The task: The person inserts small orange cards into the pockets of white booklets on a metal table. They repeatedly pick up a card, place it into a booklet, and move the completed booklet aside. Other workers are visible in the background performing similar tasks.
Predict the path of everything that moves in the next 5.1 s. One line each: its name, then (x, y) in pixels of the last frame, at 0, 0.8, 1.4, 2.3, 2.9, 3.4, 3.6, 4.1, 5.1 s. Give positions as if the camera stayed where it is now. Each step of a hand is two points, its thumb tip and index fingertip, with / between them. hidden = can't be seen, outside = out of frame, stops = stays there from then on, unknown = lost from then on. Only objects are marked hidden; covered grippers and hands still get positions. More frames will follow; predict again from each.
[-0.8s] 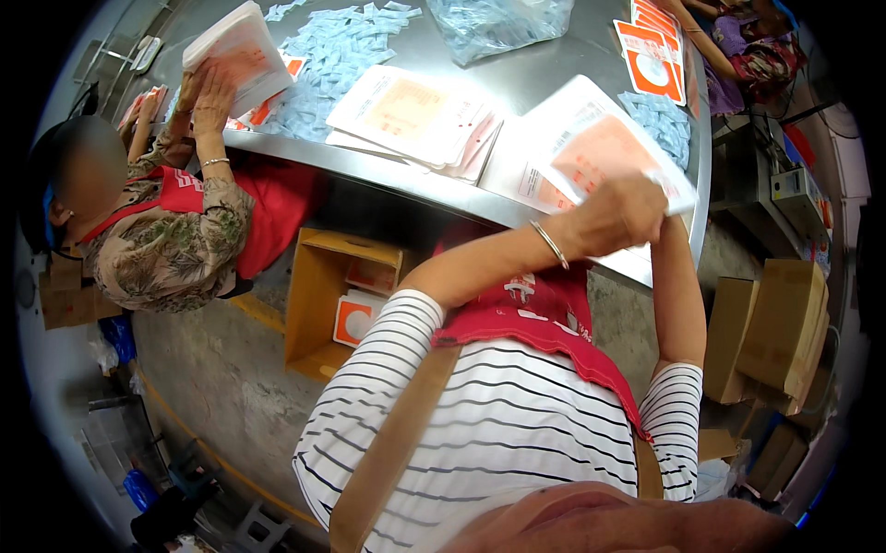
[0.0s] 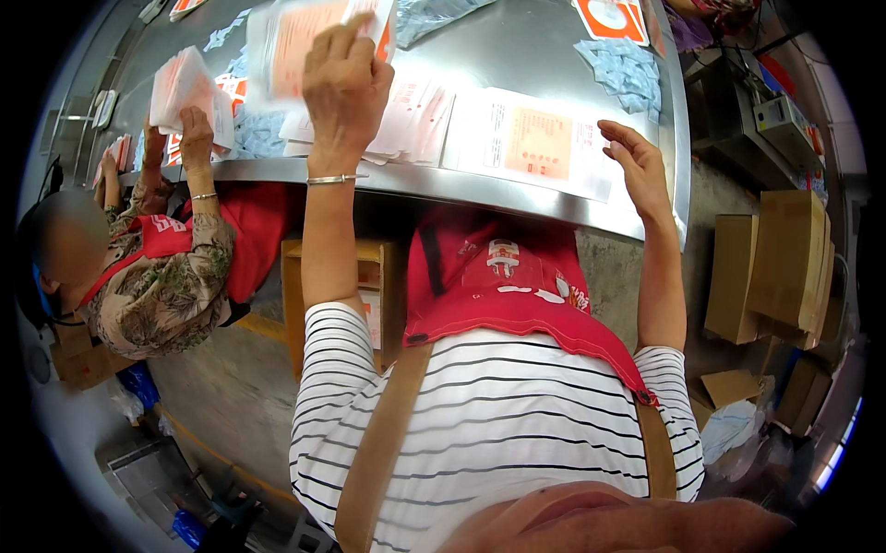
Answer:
white and orange plastic pouch: (313, 50) (340, 112) stops
white and orange plastic pouch: (537, 142) (546, 139) (544, 137) (540, 135) (545, 141) (548, 137) (548, 140) (564, 128) (421, 30)
left hand: (378, 56)/(377, 57) (581, 166)/(563, 160) (580, 164)/(573, 167) (571, 143)/(562, 153) (575, 151)/(569, 163) (574, 147)/(564, 157) (576, 148)/(561, 157) (600, 153)/(587, 162) (428, 18)/(424, 30)
right hand: (615, 147)/(604, 124) (607, 164)/(598, 143) (580, 149)/(581, 139) (572, 152)/(572, 147) (581, 146)/(575, 134) (632, 119)/(631, 106) (628, 126)/(627, 119) (586, 147)/(578, 135) (576, 161)/(558, 100)

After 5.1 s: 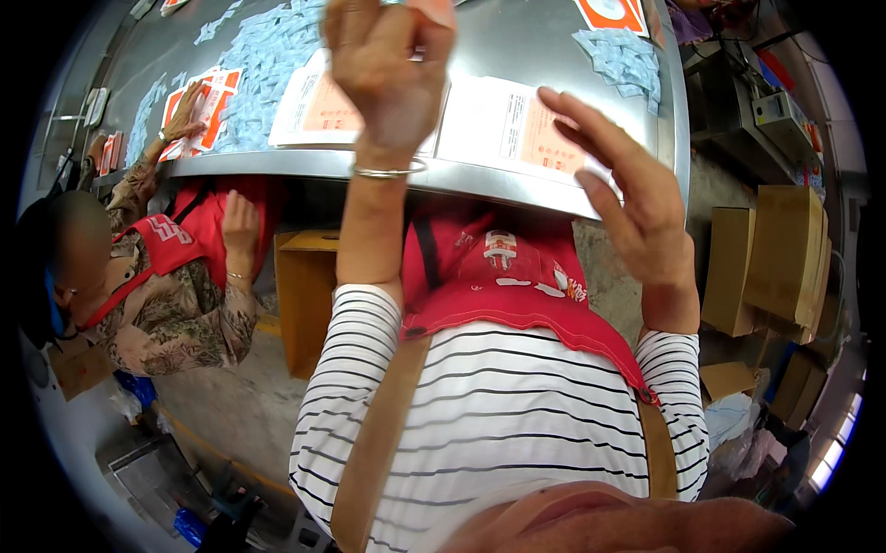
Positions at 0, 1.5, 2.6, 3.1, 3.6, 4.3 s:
white and orange plastic pouch: (422, 17) (352, 97) stops
white and orange plastic pouch: (545, 135) (555, 135) (562, 135) (553, 136) (549, 126) (599, 121)
small light blue sachet: hidden hidden hidden (664, 135) (600, 137) hidden
left hand: (430, 4)/(426, 17) (599, 164)/(585, 166) (586, 153)/(576, 160) (586, 148)/(575, 154) (592, 148)/(579, 155) (590, 105)/(577, 108)
right hand: (589, 163)/(572, 98) (596, 154)/(598, 138) (649, 113)/(661, 92) (658, 131)/(663, 127) (604, 145)/(606, 139) (614, 137)/(592, 105)

